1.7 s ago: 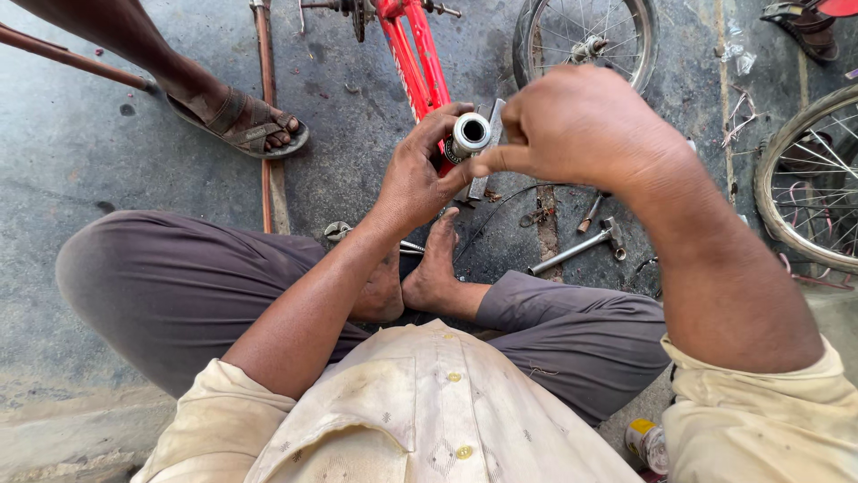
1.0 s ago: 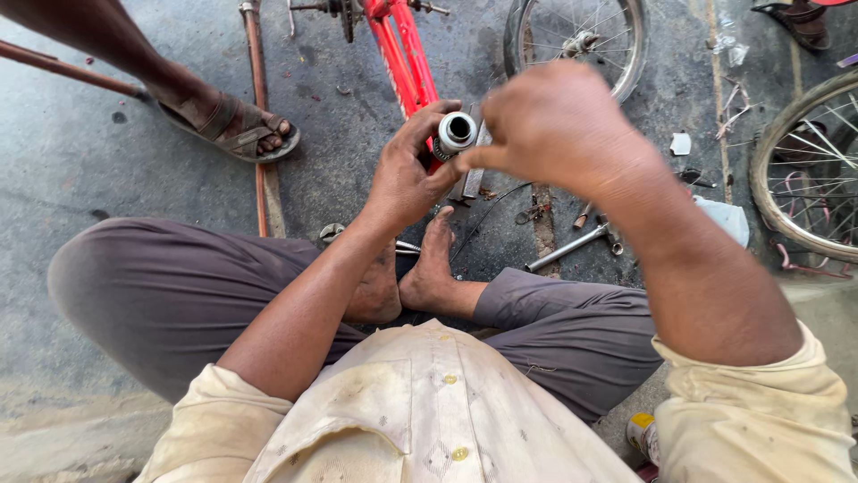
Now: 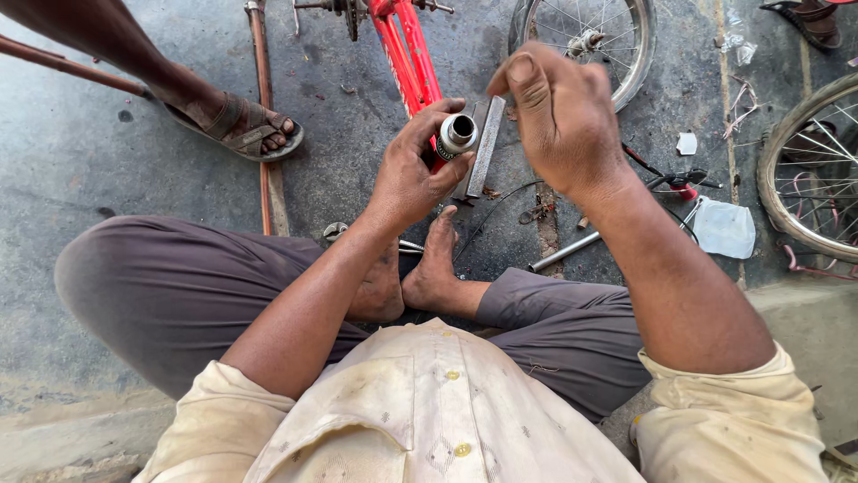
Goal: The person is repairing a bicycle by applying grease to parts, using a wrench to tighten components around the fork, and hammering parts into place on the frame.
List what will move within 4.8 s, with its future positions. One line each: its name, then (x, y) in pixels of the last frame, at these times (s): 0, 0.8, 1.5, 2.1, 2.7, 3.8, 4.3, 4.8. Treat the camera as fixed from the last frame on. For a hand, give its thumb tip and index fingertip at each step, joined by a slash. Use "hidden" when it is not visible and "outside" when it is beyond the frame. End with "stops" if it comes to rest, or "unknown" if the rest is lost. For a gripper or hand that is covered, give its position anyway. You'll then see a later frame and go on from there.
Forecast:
red bicycle frame: (410, 64) (415, 60) (414, 58) (411, 61) (412, 60) (417, 65) (419, 55) (429, 39)
silver bicycle fork: (450, 150) (454, 143) (454, 143) (453, 144) (455, 142) (454, 148) (432, 176) (465, 177)
silver threaded headset cup: (457, 133) (457, 131) (454, 132) (453, 136) (455, 135) (457, 141) (458, 132) (488, 85)
left hand: (470, 158)/(462, 123) (473, 158)/(465, 115) (474, 157)/(464, 116) (476, 157)/(463, 115) (475, 159)/(460, 119) (472, 175)/(425, 108) (449, 189)/(441, 171) (464, 205)/(469, 175)
right hand: (510, 67)/(494, 92) (497, 93)/(492, 98) (484, 79)/(484, 80) (486, 79)/(486, 91) (492, 76)/(492, 88) (490, 84)/(485, 83) (415, 136)/(453, 80) (441, 87)/(464, 38)

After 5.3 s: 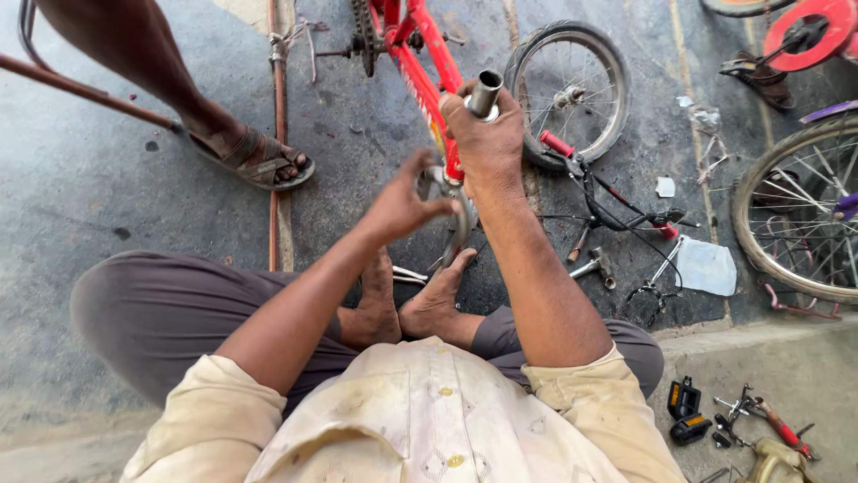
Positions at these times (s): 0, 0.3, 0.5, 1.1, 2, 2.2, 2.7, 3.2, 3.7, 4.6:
red bicycle frame: (424, 74) (417, 69) (418, 71) (420, 69) (404, 79) (398, 79) (410, 91) (437, 89) (411, 69) (420, 78)
silver bicycle fork: (450, 196) (442, 187) (434, 182) (441, 186) (429, 195) (425, 194) (415, 200) (447, 202) (408, 169) (446, 197)
silver threaded headset cup: (480, 107) (475, 107) (479, 106) (479, 109) (450, 121) (442, 130) (435, 154) (434, 146) (425, 156) (418, 158)
left hand: (457, 213)/(429, 156) (474, 233)/(448, 187) (451, 280)/(445, 270) (458, 198)/(436, 171) (456, 200)/(439, 173) (439, 224)/(439, 202) (441, 209)/(421, 203) (434, 197)/(429, 172) (438, 200)/(433, 154) (459, 161)/(441, 119)
right hand: (446, 98)/(458, 100) (441, 98)/(453, 98) (441, 99)/(454, 99) (447, 101)/(458, 104) (407, 139)/(430, 77) (410, 141)/(417, 89) (404, 156)/(415, 133) (418, 139)/(432, 136) (394, 162)/(405, 146) (552, 272)/(557, 275)

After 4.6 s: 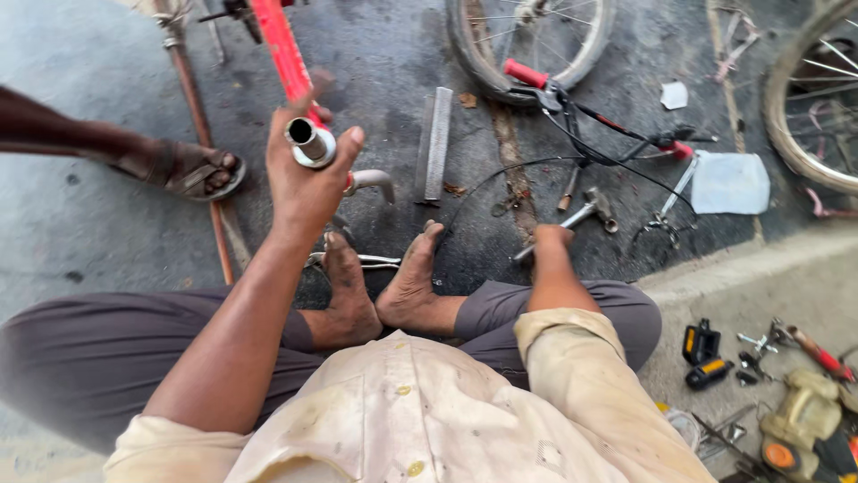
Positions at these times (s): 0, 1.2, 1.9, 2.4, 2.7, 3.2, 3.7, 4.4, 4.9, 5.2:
red bicycle frame: (284, 56) (227, 38) (234, 26) (231, 48) (224, 45) (236, 48) (257, 85) (262, 88) (275, 85) (300, 91)
silver bicycle fork: (359, 182) (316, 185) (326, 191) (327, 193) (332, 194) (340, 183) (339, 209) (350, 191) (318, 177) (370, 197)
silver threaded headset cup: (314, 148) (269, 70) (280, 81) (288, 85) (280, 88) (302, 107) (321, 168) (323, 172) (313, 174) (322, 167)
metal-handled hammer: (566, 225) (393, 284) (457, 304) (498, 251) stops
left hand: (362, 139)/(328, 96) (316, 94)/(300, 94) (320, 100)/(305, 94) (321, 104)/(304, 101) (315, 107)/(300, 102) (334, 125)/(316, 115) (348, 197)/(278, 143) (367, 210)/(357, 198) (371, 206)/(365, 168) (385, 205)/(368, 191)
right hand: (542, 221)/(548, 223) (385, 278)/(383, 282) (445, 300)/(448, 301) (315, 226)/(318, 163) (295, 205)/(316, 175) (331, 216)/(324, 193) (364, 190)/(343, 153) (296, 175)/(299, 168) (279, 175)/(278, 147) (378, 172)/(388, 125)

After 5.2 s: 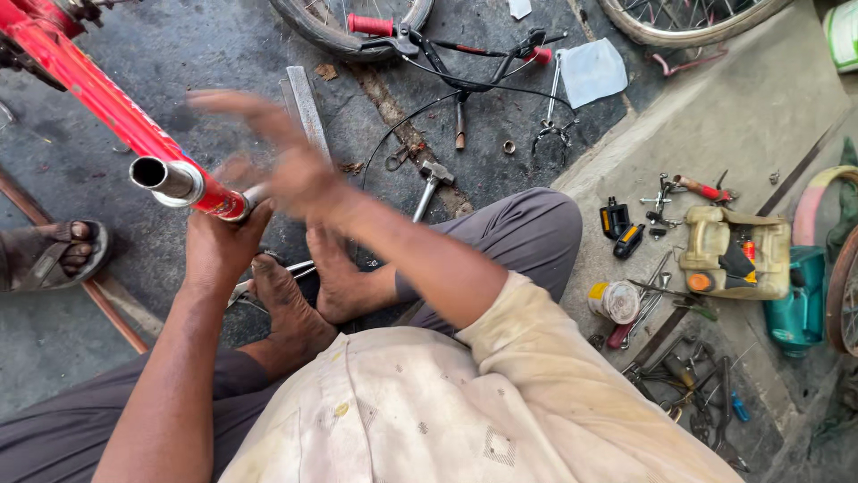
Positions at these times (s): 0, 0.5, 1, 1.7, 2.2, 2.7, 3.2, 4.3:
red bicycle frame: (105, 102) (86, 97) (102, 96) outside (7, 109) (105, 101) (55, 77) (25, 117)
silver bicycle fork: (252, 199) (251, 201) (238, 211) (176, 257) (185, 250) (235, 199) (232, 208) (223, 232)
silver threaded headset cup: (178, 184) (188, 199) (211, 172) (165, 201) (168, 199) (155, 184) hidden (183, 187)
rusty ring bracket: (404, 156) (403, 163) (67, 190) (86, 244) (141, 229) (185, 229) (208, 246) (215, 242)
headset lock nut: (509, 146) (509, 146) (509, 146) (509, 146) (509, 146) (508, 125) (478, 112) (120, 199)
left hand: (272, 201)/(247, 192) (271, 210)/(246, 205) (237, 217)/(202, 192) (121, 193)/(151, 158) (141, 210)/(164, 169) (166, 215)/(127, 145) (207, 233)/(149, 166) (185, 204)/(170, 160)
right hand: (241, 172)/(230, 113) (407, 150)/(402, 143) (176, 195)/(148, 175) (191, 266)/(134, 240) (205, 270)/(147, 252) (500, 126)/(503, 118) (479, 98)/(482, 95) (168, 194)/(131, 154)

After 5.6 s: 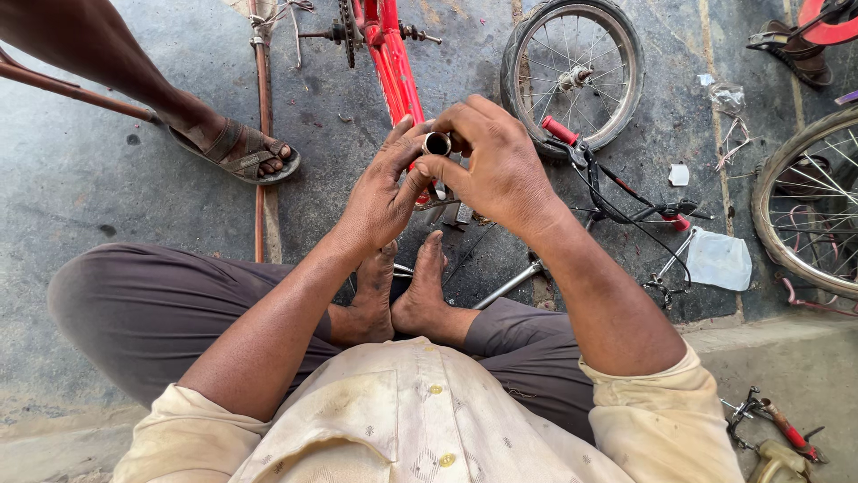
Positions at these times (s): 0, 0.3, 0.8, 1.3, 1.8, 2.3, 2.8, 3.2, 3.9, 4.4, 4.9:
rusty ring bracket: (440, 203) (446, 201) (447, 201) (447, 200) (449, 201) (451, 201) (454, 202) (455, 203) (457, 205) (461, 206) (450, 201)
headset lock nut: (436, 144) (438, 146) (432, 144) (429, 142) (425, 139) (430, 146) (435, 149) (447, 147) (451, 150) (452, 153) (447, 147)
left hand: (435, 168)/(435, 135) (436, 167)/(436, 138) (437, 169)/(437, 137) (436, 170)/(436, 136) (431, 169)/(434, 139) (437, 170)/(441, 144) (444, 175)/(446, 141) stops
right hand: (422, 165)/(438, 134) (449, 166)/(419, 130) (431, 170)/(434, 107) (435, 170)/(426, 136) (419, 175)/(436, 139) (453, 170)/(421, 149) (427, 169)/(445, 123) (548, 103)/(502, 131) (550, 125)/(488, 106) (577, 133)/(493, 131) (526, 138)/(474, 115)

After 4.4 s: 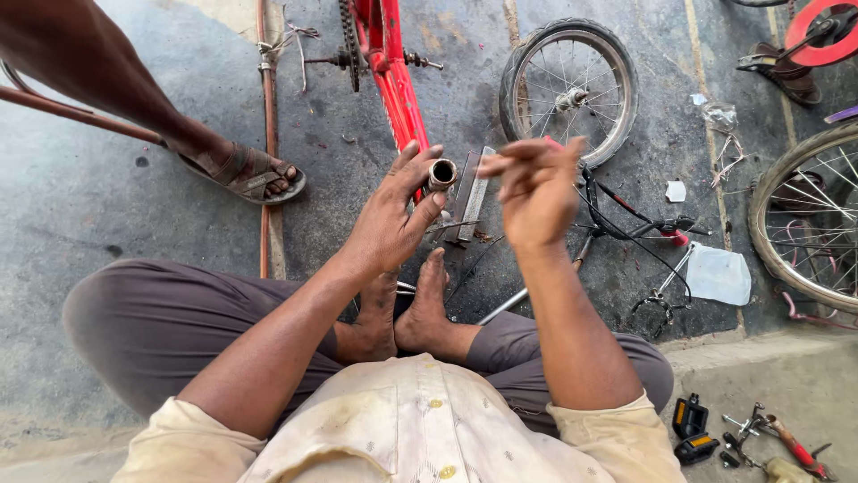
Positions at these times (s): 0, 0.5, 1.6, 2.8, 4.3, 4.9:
red bicycle frame: (398, 97) (392, 90) (399, 94) (394, 100) (425, 98) (420, 105)
silver bicycle fork: (438, 215) (436, 209) (443, 212) (439, 214) (458, 206) (454, 212)
left hand: (442, 199)/(439, 163) (440, 197)/(436, 158) (438, 196)/(435, 159) (436, 204)/(431, 157) (448, 193)/(448, 151) (449, 192)/(446, 145)
right hand: (563, 149)/(482, 149) (514, 156)/(464, 135) (434, 203)/(419, 147) (428, 201)/(426, 148) (454, 188)/(442, 147) (433, 188)/(435, 139)

